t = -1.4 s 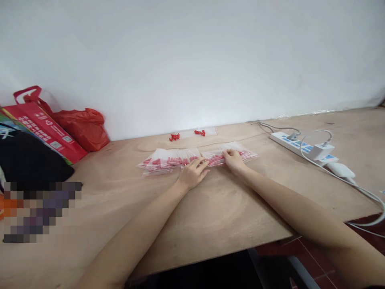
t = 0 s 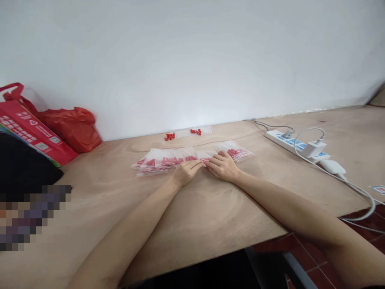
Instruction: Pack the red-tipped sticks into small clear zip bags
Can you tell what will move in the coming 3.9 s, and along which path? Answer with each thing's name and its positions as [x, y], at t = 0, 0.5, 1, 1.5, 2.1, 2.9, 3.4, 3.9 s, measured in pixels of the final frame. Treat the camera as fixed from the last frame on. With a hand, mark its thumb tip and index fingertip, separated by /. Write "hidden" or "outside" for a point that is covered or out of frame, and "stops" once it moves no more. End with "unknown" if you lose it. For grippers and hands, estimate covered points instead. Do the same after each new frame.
clear zip bag of red-tipped sticks: [238, 151] [238, 151] [238, 151] [230, 148] [228, 152] [227, 147] [237, 151] [237, 151]
clear zip bag of red-tipped sticks: [205, 155] [205, 155] [204, 156] [203, 155] [204, 152] [204, 152] [200, 159] [194, 161]
left hand: [200, 168]/[205, 165] [200, 166]/[204, 164] [199, 165]/[202, 164] [196, 164]/[199, 164] [197, 162]/[200, 155] [194, 159]/[195, 148] [199, 174]/[203, 170] [187, 171]/[190, 170]
right hand: [208, 165]/[208, 166] [206, 164]/[207, 166] [213, 162]/[214, 164] [218, 158]/[224, 161] [233, 161]/[230, 153] [231, 143]/[231, 146] [209, 164]/[207, 168] [209, 171]/[201, 166]

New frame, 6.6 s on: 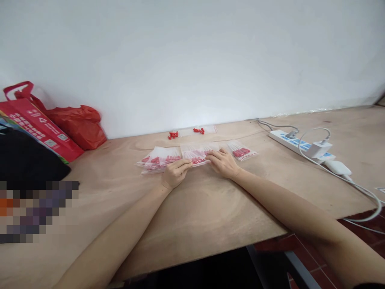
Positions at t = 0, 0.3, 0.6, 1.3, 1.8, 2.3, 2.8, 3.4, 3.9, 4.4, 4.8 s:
clear zip bag of red-tipped sticks: [240, 151] [240, 151] [240, 151] [247, 144] [201, 156] [196, 155] stops
clear zip bag of red-tipped sticks: [197, 157] [200, 153] [216, 149] [221, 150] stops
left hand: [190, 166]/[194, 166] [191, 167]/[196, 160] [190, 166]/[194, 159] [189, 167]/[193, 163] [196, 169]/[200, 160] [191, 165]/[195, 163] [192, 165]/[191, 166] [194, 165]/[193, 160] [191, 166]/[194, 158] [192, 165]/[193, 165] [190, 163]/[192, 160]
right hand: [209, 162]/[204, 161] [212, 158]/[205, 159] [230, 153]/[226, 153] [250, 143]/[253, 146] [207, 155]/[208, 156] [209, 163]/[209, 156] [204, 162]/[203, 163] [200, 162]/[196, 163] [195, 167]/[193, 169] [208, 161]/[203, 159] [206, 158]/[206, 161]

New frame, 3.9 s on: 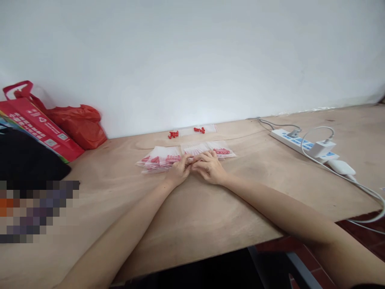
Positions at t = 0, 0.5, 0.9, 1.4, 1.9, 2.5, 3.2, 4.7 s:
clear zip bag of red-tipped sticks: [196, 152] [197, 154] [196, 154] [195, 152] [194, 152] [192, 153] [192, 152] [210, 147]
left hand: [192, 165]/[194, 157] [192, 164]/[193, 165] [191, 163]/[192, 160] [190, 164]/[194, 162] [189, 164]/[194, 161] [186, 162]/[189, 160] [189, 163]/[193, 162] [187, 166]/[183, 152]
right hand: [195, 167]/[193, 169] [208, 161]/[204, 159] [207, 158]/[207, 160] [198, 161]/[198, 162] [196, 161]/[196, 164] [200, 158]/[199, 160] [196, 161]/[196, 162] [221, 149]/[219, 151]

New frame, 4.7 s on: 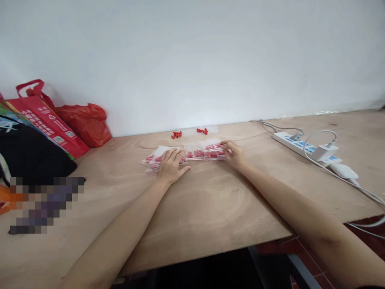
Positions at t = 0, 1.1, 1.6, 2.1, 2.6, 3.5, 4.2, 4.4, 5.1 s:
clear zip bag of red-tipped sticks: [213, 148] [222, 152] stops
clear zip bag of red-tipped sticks: [175, 153] [187, 177] [198, 178] [200, 180] [201, 178] [200, 177] [200, 177] stops
left hand: [190, 166]/[186, 151] [187, 182]/[189, 180] [188, 184]/[199, 181] [192, 197]/[205, 185] [192, 204]/[195, 186] [189, 193]/[191, 193] [193, 191]/[196, 190] [201, 191]/[203, 190] [203, 191]/[205, 190]
right hand: [224, 150]/[222, 151] [208, 192]/[206, 180] [214, 189]/[215, 191] [217, 188]/[215, 191] [219, 183]/[219, 187] [216, 187]/[218, 190] [214, 185]/[217, 189] [211, 186]/[214, 189] [207, 188]/[211, 189]

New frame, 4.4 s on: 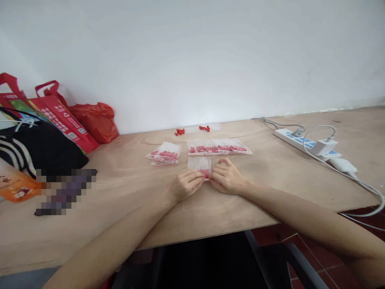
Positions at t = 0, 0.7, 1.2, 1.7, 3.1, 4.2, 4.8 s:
left hand: [203, 181]/[205, 180] [204, 181]/[206, 181] [201, 179]/[204, 178] [201, 180]/[206, 179] [196, 176]/[198, 175] stops
right hand: [212, 177]/[214, 180] [208, 178]/[212, 181] [211, 176]/[213, 179] [211, 176]/[212, 178] [212, 174]/[212, 177] [207, 173]/[206, 174] [208, 174]/[206, 174]

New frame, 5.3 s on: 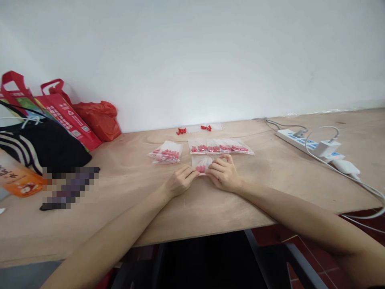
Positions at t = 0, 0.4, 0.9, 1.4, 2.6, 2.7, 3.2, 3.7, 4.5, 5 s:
clear zip bag of red-tipped sticks: [201, 165] [202, 165] [203, 141] [200, 145] stops
clear zip bag of red-tipped sticks: [171, 151] [171, 151] [171, 152] [173, 153] [200, 167] [200, 167] [202, 165] [197, 164] stops
left hand: [197, 175]/[200, 175] [191, 177]/[190, 177] [169, 161]/[170, 150] [169, 157]/[172, 157] [194, 177]/[197, 174] [193, 177]/[197, 175] [192, 177]/[195, 176] [195, 175]/[198, 174] [189, 175]/[194, 176] [185, 172]/[189, 175]
right hand: [208, 172]/[208, 174] [212, 170]/[215, 171] [211, 141]/[213, 143] [211, 158]/[210, 157] [219, 170]/[212, 169] [219, 169]/[215, 170] [220, 168]/[219, 170] [201, 172]/[200, 174] [213, 168]/[213, 171] [209, 184]/[208, 164]

